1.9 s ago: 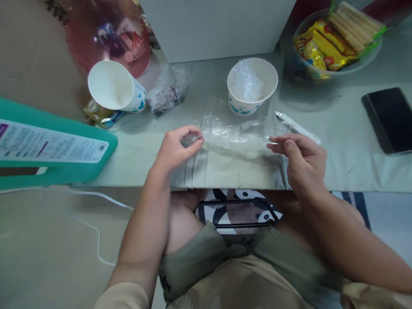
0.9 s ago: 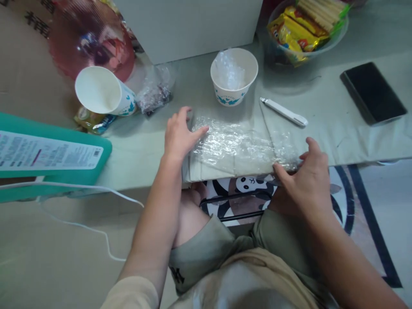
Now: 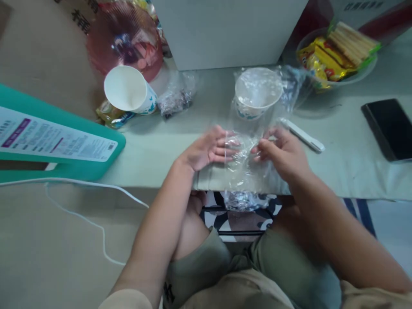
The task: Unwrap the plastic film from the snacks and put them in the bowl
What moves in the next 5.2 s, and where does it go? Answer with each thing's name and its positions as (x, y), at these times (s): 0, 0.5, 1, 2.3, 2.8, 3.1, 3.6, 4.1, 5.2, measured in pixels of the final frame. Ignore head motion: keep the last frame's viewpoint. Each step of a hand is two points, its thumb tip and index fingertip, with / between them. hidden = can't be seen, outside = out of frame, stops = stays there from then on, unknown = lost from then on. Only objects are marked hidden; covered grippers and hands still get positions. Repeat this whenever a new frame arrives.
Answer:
clear plastic film: (248, 150) (248, 150) (246, 153) (264, 134) (273, 137) (257, 75) hidden hidden hidden
clear plastic film: (177, 93) (177, 93) (177, 93) (177, 93) (177, 93) (177, 93) (177, 93) (177, 93) (232, 94)
brown snack packets: (176, 101) (176, 101) (176, 101) (176, 101) (176, 101) (176, 101) hidden hidden (225, 131)
left hand: (227, 119)/(233, 137) (235, 136)/(236, 137) (236, 138)/(234, 134) (225, 123)/(224, 120) (274, 133)/(266, 132) (251, 85)/(247, 89) (250, 100)/(255, 96) (263, 96)/(269, 98) (235, 118)/(237, 120)
right hand: (256, 140)/(263, 141) (263, 149)/(264, 157) (265, 147)/(259, 154) (272, 140)/(282, 128) (287, 153)/(287, 126) (290, 140)/(293, 130) (285, 139)/(279, 135) (281, 141)/(274, 138) (272, 150)/(271, 135)

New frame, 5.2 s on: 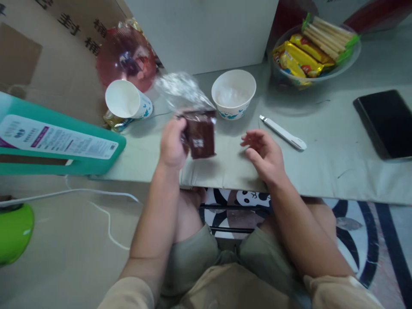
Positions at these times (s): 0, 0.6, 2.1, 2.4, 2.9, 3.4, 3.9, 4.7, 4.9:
clear plastic film: (187, 103) (228, 145) (217, 127) (219, 130) (224, 132) (195, 118) (238, 151) (219, 135) (225, 143)
brown snack packets: (200, 134) (229, 148) (215, 129) (217, 133) (222, 134) (195, 119) (229, 148) (230, 152) (230, 152)
white utility knife: (283, 133) (283, 133) (279, 130) (284, 122) (237, 136) (251, 141) (277, 134) (284, 135) (269, 132)
left hand: (197, 123)/(208, 123) (211, 149)/(215, 144) (215, 132)/(208, 128) (217, 132)/(210, 132) (223, 132)/(213, 133) (190, 120)/(188, 120) (220, 140)/(215, 131) (187, 121)/(183, 130) (194, 120)/(189, 127)
right hand: (242, 151)/(243, 136) (229, 166)/(228, 158) (275, 135)/(278, 125) (275, 130)/(270, 135) (239, 143)/(236, 152) (252, 144)/(249, 146) (266, 137)/(263, 130) (268, 137)/(265, 134) (264, 141)/(255, 135)

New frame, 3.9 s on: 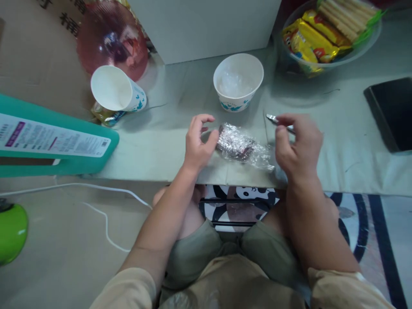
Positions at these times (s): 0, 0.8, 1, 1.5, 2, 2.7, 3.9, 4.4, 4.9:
clear plastic film: (243, 146) (222, 128) (229, 137) (221, 128) (218, 136) (222, 144) (232, 146) (225, 149) (237, 155)
brown snack packets: (234, 143) (235, 147) (235, 147) (233, 147) (226, 150) (308, 125) (318, 26) (328, 32) (328, 32)
left hand: (224, 134)/(218, 124) (186, 114)/(183, 124) (195, 112)/(189, 121) (197, 120)/(196, 126) (199, 119)/(196, 120) (194, 113)/(189, 118) (201, 107)/(197, 111) (186, 116)/(186, 112) (204, 181)/(215, 169)
right hand: (274, 130)/(270, 122) (276, 130)/(272, 127) (273, 135)/(264, 129) (231, 172)/(231, 178) (229, 159)/(225, 137) (287, 132)/(291, 121) (317, 42)/(323, 33) (259, 187)/(250, 181) (286, 169)/(280, 172)

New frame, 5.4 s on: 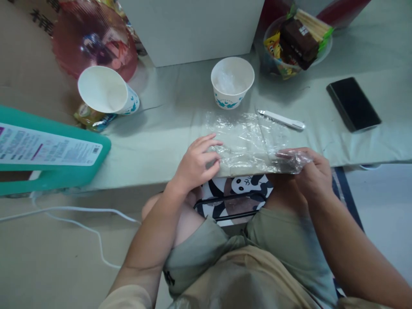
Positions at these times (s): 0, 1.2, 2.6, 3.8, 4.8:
clear plastic film: (252, 144) (242, 153) (251, 151) (238, 146) (246, 141)
left hand: (217, 162)/(221, 165) (216, 138)/(214, 130) (238, 159)/(234, 128) (226, 138)/(224, 132) (226, 136)/(224, 130)
right hand: (290, 155)/(285, 156) (280, 161)/(287, 144) (258, 145)/(266, 137) (249, 137)/(248, 130) (253, 149)/(257, 141)

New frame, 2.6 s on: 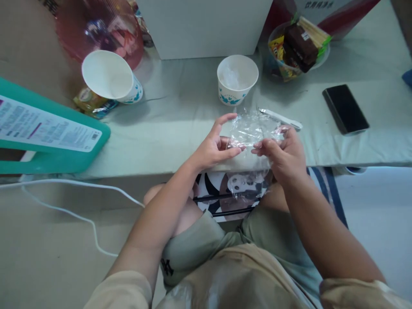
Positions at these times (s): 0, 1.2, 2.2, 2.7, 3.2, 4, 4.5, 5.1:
clear plastic film: (252, 144) (239, 139) (248, 135) (240, 126) (241, 67) hidden hidden hidden
brown snack packets: (301, 45) (301, 45) (301, 45) (301, 45) (301, 45) (301, 45) (301, 45) outside
white paper cup with blue pattern: (237, 80) (237, 80) (237, 80) (237, 80) (237, 80) (237, 80) (237, 76) (357, 10)
clear bowl of snacks: (297, 52) (297, 52) (297, 52) (297, 52) (297, 52) (297, 52) (296, 46) outside
left hand: (240, 151)/(237, 122) (229, 131)/(226, 126) (229, 129)/(227, 123) (236, 125)/(232, 117) (219, 106)/(219, 107) (218, 106)/(212, 86) (230, 94)/(225, 92) (335, 33)/(332, 33)
right hand: (260, 138)/(267, 133) (251, 130)/(250, 126) (254, 142)/(258, 136) (252, 128)/(259, 118) (250, 58)/(244, 55) (296, 66)/(291, 58) (296, 72)/(296, 69) (402, 75)/(404, 79)

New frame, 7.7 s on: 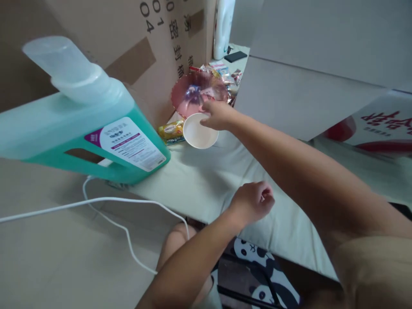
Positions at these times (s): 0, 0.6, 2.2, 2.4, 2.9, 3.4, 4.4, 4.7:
white utility knife: (330, 208) (330, 208) (330, 208) (330, 208) (330, 208) (346, 204) (311, 206) (318, 218)
white paper cup with blue pattern: (201, 131) (227, 146) (362, 172) stops
translucent red bowl: (198, 94) (210, 108) (302, 150) stops
film-wrapped yellow and blue snack pack: (173, 132) (173, 132) (186, 143) (229, 155) (324, 214) (305, 195) (302, 195) (300, 194)
left hand: (270, 197)/(267, 200) (271, 199)/(272, 202) (276, 206)/(275, 195) (280, 217)/(279, 215) (323, 215)/(301, 195) (298, 200)/(284, 170) (289, 202)/(289, 179) (290, 202)/(286, 179)
right hand: (204, 121)/(202, 113) (224, 130)/(223, 132) (195, 149)/(184, 143) (234, 170)/(232, 155) (330, 226)/(311, 200) (347, 208)/(340, 204) (317, 210)/(305, 216) (328, 227)/(324, 241)

